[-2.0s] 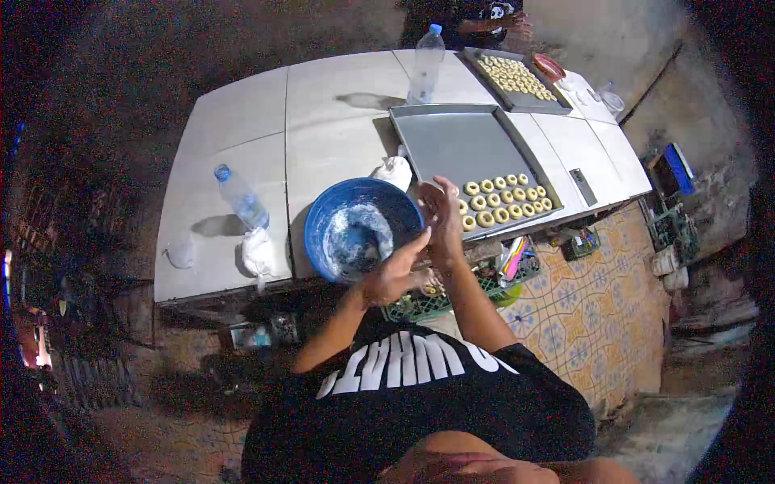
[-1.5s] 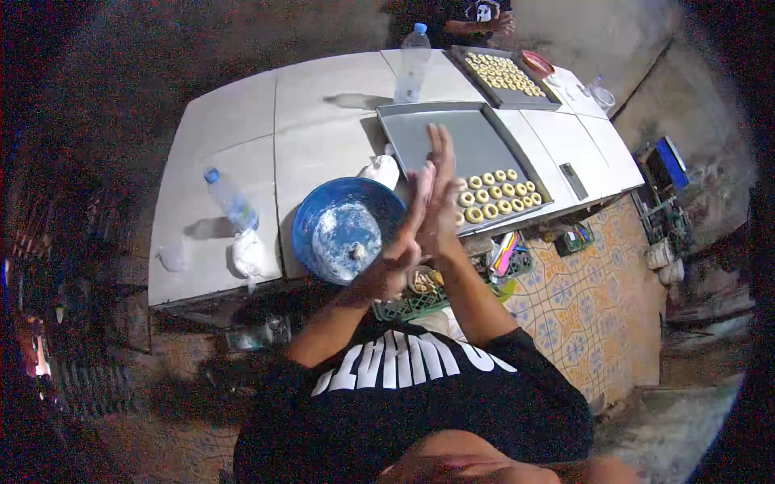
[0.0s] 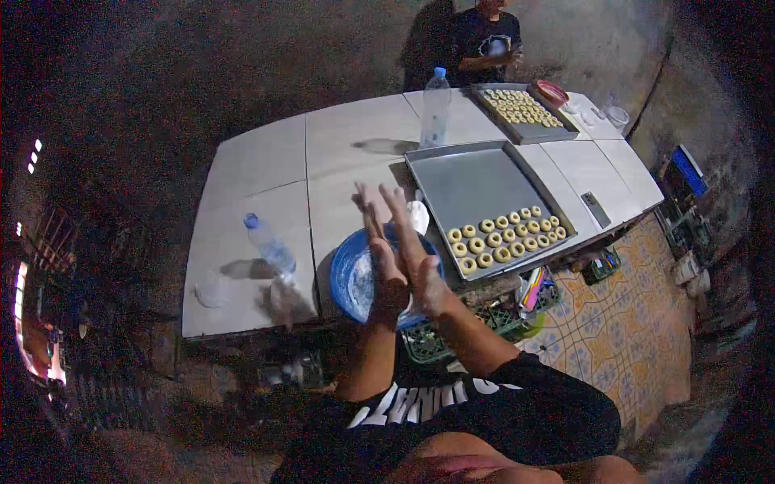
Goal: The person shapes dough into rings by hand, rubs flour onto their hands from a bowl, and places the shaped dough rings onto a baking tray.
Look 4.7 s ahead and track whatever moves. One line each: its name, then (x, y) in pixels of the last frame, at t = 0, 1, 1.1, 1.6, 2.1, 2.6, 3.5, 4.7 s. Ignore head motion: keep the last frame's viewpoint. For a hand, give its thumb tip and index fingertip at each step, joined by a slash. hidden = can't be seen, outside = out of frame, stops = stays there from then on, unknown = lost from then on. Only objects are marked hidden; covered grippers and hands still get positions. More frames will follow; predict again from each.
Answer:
left hand: (364, 256)/(352, 191) (429, 301)/(435, 233) (433, 309)/(456, 239) (394, 324)/(405, 217) (370, 326)/(375, 234) (369, 316)/(365, 226) (371, 327)/(342, 241) (382, 308)/(380, 240)
right hand: (429, 256)/(389, 191) (491, 272)/(456, 191) (478, 242)/(461, 176) (453, 279)/(442, 181) (411, 302)/(405, 226) (416, 319)/(399, 238) (417, 337)/(382, 255) (422, 292)/(406, 207)

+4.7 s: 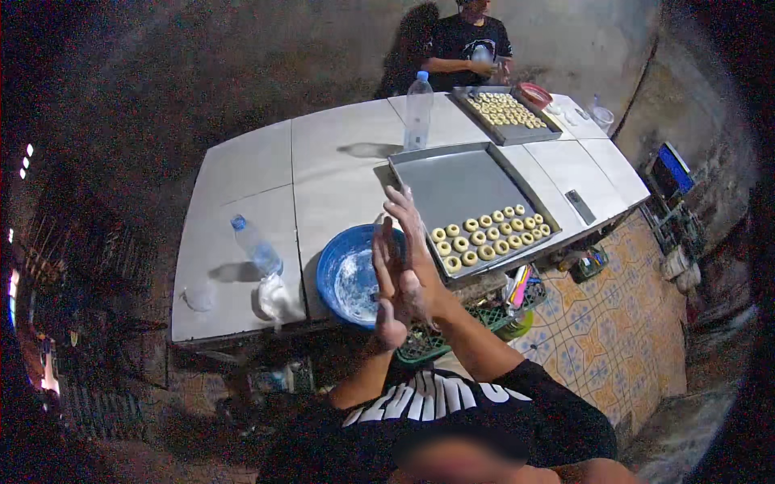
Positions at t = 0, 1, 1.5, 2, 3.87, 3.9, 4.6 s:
left hand: (365, 300)/(363, 235) (392, 287)/(373, 202) (303, 243)/(326, 174) (321, 229)/(338, 186) (320, 230)/(360, 193) (319, 230)/(359, 193) (331, 224)/(366, 197)
right hand: (404, 280)/(388, 201) (425, 252)/(392, 187) (394, 197)/(365, 143) (334, 206)/(319, 170) (375, 280)/(366, 264) (374, 281)/(364, 264) (380, 268)/(375, 255)

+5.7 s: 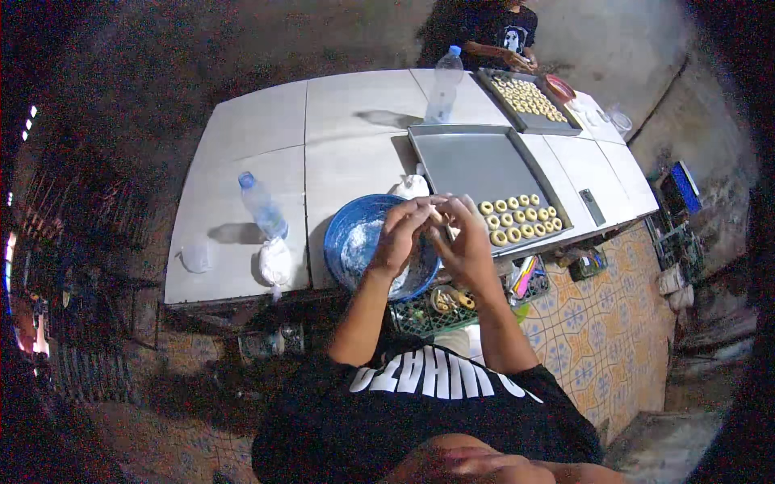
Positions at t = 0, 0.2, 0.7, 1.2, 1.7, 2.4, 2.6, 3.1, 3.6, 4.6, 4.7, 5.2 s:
small piece of pale dough: (434, 214) (441, 212) (440, 208) (401, 232) (397, 233) (404, 226) (403, 233) (430, 229) (449, 222) (452, 220) (446, 219) (429, 227)
left hand: (420, 203)/(439, 201) (432, 212)/(444, 203) (428, 212)/(434, 202) (379, 198)/(415, 190) (376, 198)/(415, 187) (383, 196)/(420, 188) (390, 196)/(417, 193) (412, 206)/(431, 205) (435, 222)/(438, 216) (436, 228)/(439, 218) (436, 221)/(440, 214) (397, 195)/(431, 193)
right hand: (435, 229)/(438, 207) (439, 229)/(443, 204) (440, 218)/(444, 195) (417, 237)/(420, 220) (411, 261)/(402, 237) (411, 254)/(408, 235) (415, 259)/(410, 240) (426, 242)/(427, 223) (444, 231)/(451, 214) (454, 233)/(457, 210) (445, 235)/(449, 209) (430, 246)/(430, 220)

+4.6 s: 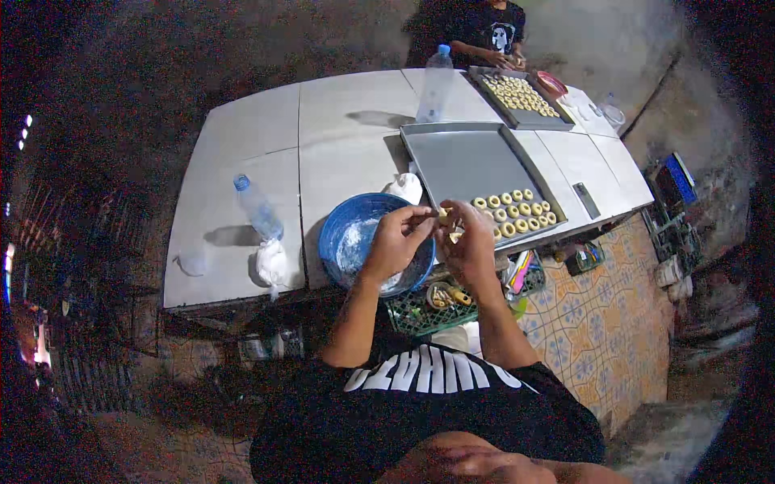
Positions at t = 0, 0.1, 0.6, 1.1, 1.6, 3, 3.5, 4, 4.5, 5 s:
small piece of pale dough: (444, 215) (439, 215) (422, 223) (404, 231) (411, 237) hidden hidden (364, 244) (366, 260) (400, 246)
left hand: (429, 224)/(432, 213) (429, 217)/(432, 210) (390, 192)/(424, 190) (392, 194)/(426, 199) (388, 202)/(429, 204) (336, 204)/(368, 199) (326, 218)/(355, 207) (302, 224)/(341, 208) (328, 226)/(350, 215) (370, 206)/(397, 203)
right hand: (446, 228)/(449, 205) (439, 230)/(441, 204) (424, 242)/(423, 215) (411, 244)/(412, 220) (417, 253)/(413, 224) (377, 249)/(370, 225) (361, 250)/(356, 232) (366, 252)/(370, 238) (372, 269)/(371, 251) (401, 253)/(406, 241)

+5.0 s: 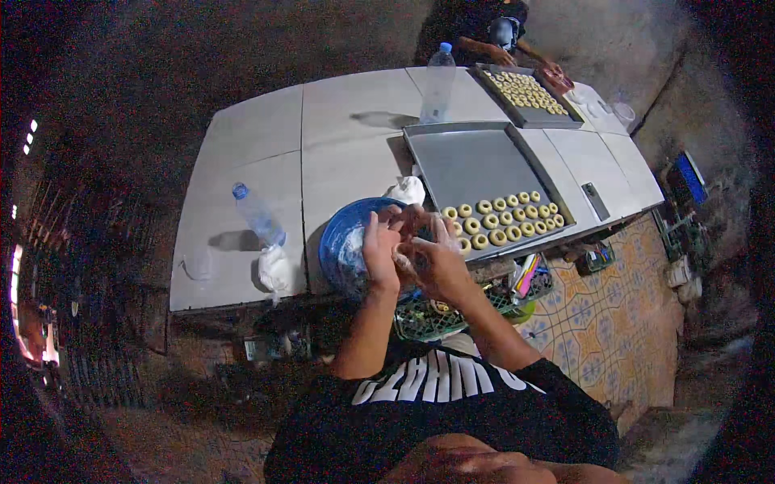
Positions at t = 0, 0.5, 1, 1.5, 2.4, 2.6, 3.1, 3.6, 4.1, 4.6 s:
small piece of pale dough: (398, 254) (398, 252) (395, 249) (404, 242) (394, 246) (389, 246) (383, 244) (386, 246) (388, 237) (390, 234)
left hand: (369, 213)/(396, 210) (377, 210)/(400, 206) (381, 207)/(405, 206) (392, 210)/(415, 207) (374, 214)/(400, 214) (371, 215)/(402, 216) (368, 215)/(394, 210) (368, 213)/(395, 210) (372, 213)/(400, 212) (386, 218)/(401, 213)

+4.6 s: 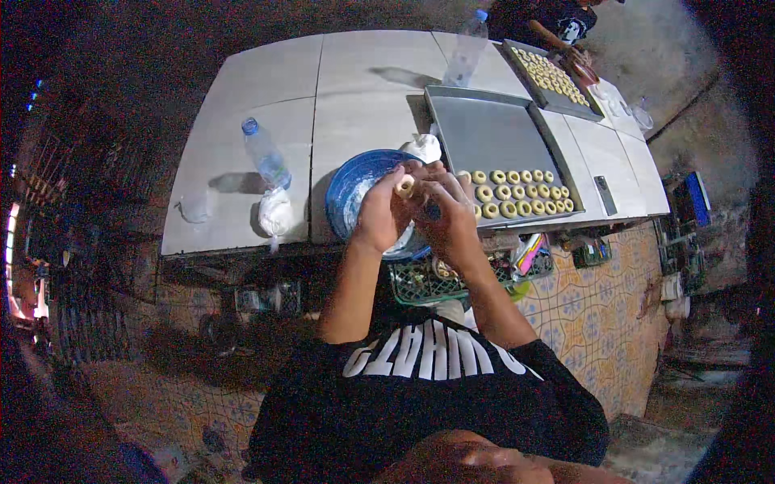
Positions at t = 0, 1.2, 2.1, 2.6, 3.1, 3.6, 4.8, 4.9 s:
small piece of pale dough: (404, 186) (405, 216) (391, 212) (393, 206) (417, 205) (468, 192) (473, 190) (470, 198)
left hand: (402, 170)/(419, 166) (385, 176)/(419, 177) (364, 171)/(399, 168) (367, 161)/(402, 156) (416, 164)/(431, 167) (453, 166)/(467, 168) (469, 170)/(481, 176) (464, 166)/(477, 170)
right hand: (414, 210)/(417, 188) (410, 215)/(413, 200) (399, 232)/(400, 211) (399, 236)/(401, 209) (426, 229)/(427, 205) (471, 218)/(472, 195) (487, 214)/(483, 197) (484, 218)/(479, 202)

